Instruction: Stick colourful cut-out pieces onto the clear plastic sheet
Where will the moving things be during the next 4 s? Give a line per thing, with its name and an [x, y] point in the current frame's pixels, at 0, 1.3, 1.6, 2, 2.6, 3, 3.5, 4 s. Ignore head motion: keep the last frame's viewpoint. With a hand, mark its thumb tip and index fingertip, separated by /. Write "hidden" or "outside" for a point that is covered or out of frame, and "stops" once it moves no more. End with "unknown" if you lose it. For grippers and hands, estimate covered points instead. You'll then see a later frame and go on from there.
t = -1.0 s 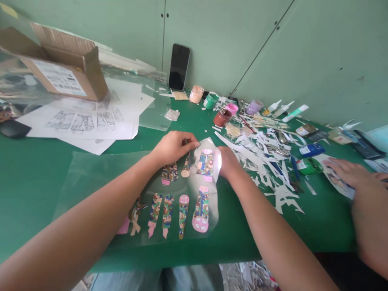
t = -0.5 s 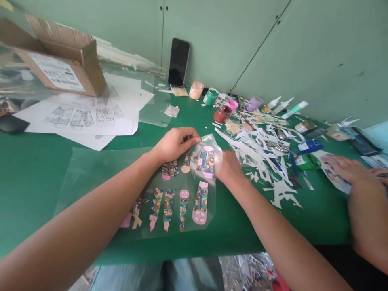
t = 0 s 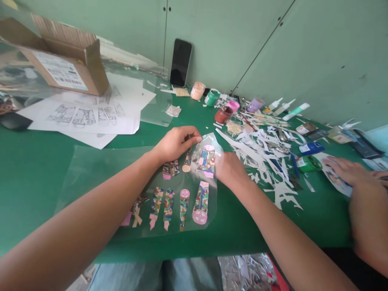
small dark red snips: hidden hidden hidden [219, 179] [223, 187] [225, 192] [227, 189] [217, 187]
right hand: [206, 162]/[210, 170] [199, 177]/[202, 174] [204, 179]/[209, 177] [210, 185]/[209, 182] [216, 196]/[212, 195] [221, 203]/[223, 204] [223, 192]/[238, 196] [205, 184]/[206, 187]

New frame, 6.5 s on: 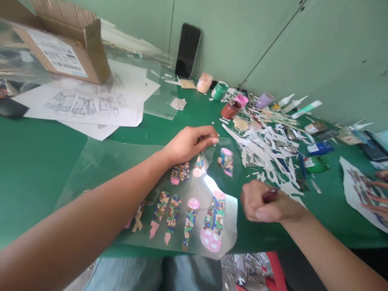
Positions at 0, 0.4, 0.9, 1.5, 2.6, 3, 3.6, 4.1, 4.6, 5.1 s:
large clear plastic sheet with colourful cut-outs: [152, 192] [154, 194] [154, 194] [149, 193] [146, 196] [139, 196] [147, 180] [174, 184] [163, 173] [162, 170]
small clear plastic piece with colourful cut-out: [226, 161] [226, 161] [225, 158] [225, 155] [228, 159] [228, 159] [228, 159] [228, 159] [228, 159] [223, 153]
small dark red snips: [269, 196] [255, 166] [249, 157] [243, 150] [200, 193] [199, 194] [196, 175] [238, 166] [226, 164] [226, 163]
left hand: [217, 139]/[212, 144] [220, 143]/[213, 147] [213, 137]/[216, 139] [205, 149]/[210, 145] [190, 97]/[188, 98] outside [135, 166]/[134, 166] [141, 195]/[147, 187] [138, 197]/[144, 185] [145, 202]/[149, 194]
right hand: [249, 213]/[267, 208] [239, 166]/[237, 164] unknown

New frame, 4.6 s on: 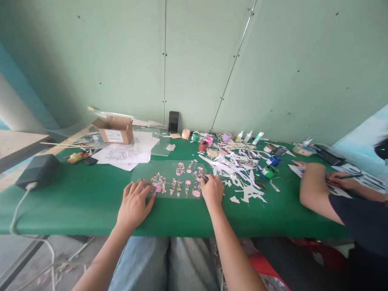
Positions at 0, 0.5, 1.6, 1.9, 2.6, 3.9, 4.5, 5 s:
large clear plastic sheet with colourful cut-outs: [165, 180] [164, 176] [164, 177] [162, 172] stops
small clear plastic piece with colourful cut-out: [199, 173] [198, 170] [199, 164] [206, 159] [195, 162] [180, 167] [180, 168] [181, 170]
small dark red snips: [204, 178] [204, 177] [205, 167] [213, 165] [203, 170] [191, 174] stops
left hand: [153, 193]/[156, 189] [157, 196]/[159, 196] [156, 193]/[155, 193] [154, 186]/[156, 184] [170, 177]/[170, 169] [187, 175]/[182, 175] [186, 173]/[181, 177] [188, 179]/[183, 181]
right hand: [204, 179]/[205, 177] [201, 177]/[200, 173] [204, 167]/[203, 166] [211, 163]/[213, 159] [198, 168]/[195, 170] [189, 174]/[188, 176] stops

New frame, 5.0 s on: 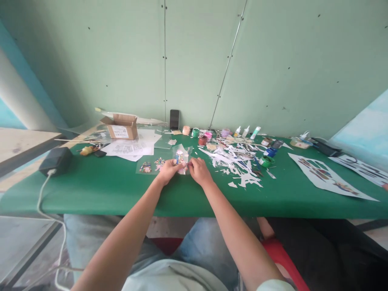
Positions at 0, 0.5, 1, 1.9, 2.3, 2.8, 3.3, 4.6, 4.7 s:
right hand: [190, 165]/[188, 167] [187, 163]/[188, 167] [186, 164]/[187, 167] [189, 160]/[190, 164] [189, 162]/[189, 167] [187, 159]/[187, 167] [190, 157]/[189, 165] [190, 161]/[190, 164] [190, 161]/[190, 164]

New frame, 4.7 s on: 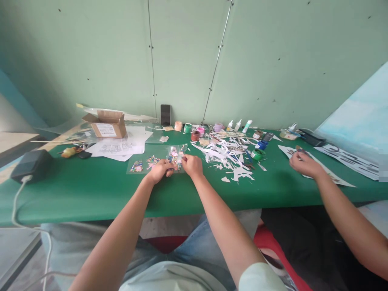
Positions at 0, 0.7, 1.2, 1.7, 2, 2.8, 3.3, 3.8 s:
right hand: [182, 159]/[182, 162] [184, 157]/[184, 164] [178, 162]/[179, 166] [176, 164]/[178, 168] [177, 161]/[179, 164] [181, 159]/[182, 163] stops

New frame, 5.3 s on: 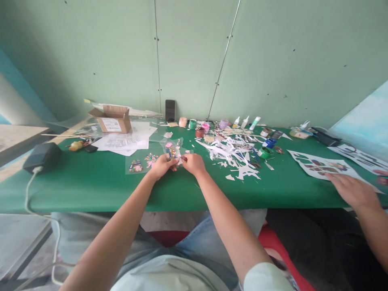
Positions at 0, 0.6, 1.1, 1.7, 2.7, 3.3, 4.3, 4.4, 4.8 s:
small clear plastic piece with colourful cut-out: [172, 150] [173, 150] [173, 150] [174, 151] [174, 151] [175, 152] [180, 159] stops
small dark red snips: [184, 159] [183, 159] [183, 158] [183, 161] [183, 160] [185, 157] [190, 153] [190, 152] [195, 150]
left hand: [182, 160]/[176, 164] [180, 160]/[176, 163] [179, 162]/[175, 165] [181, 160]/[175, 165] [180, 160]/[174, 166] [179, 164]/[174, 170] [181, 171]/[178, 176] [182, 171]/[178, 176] [180, 170]/[174, 176]
right hand: [181, 158]/[183, 163] [180, 159]/[181, 163] [181, 158]/[182, 161] [180, 162]/[181, 165] [180, 161]/[181, 163] [182, 156]/[184, 159] [187, 153]/[187, 159] [188, 152]/[188, 157] [193, 149]/[192, 156]

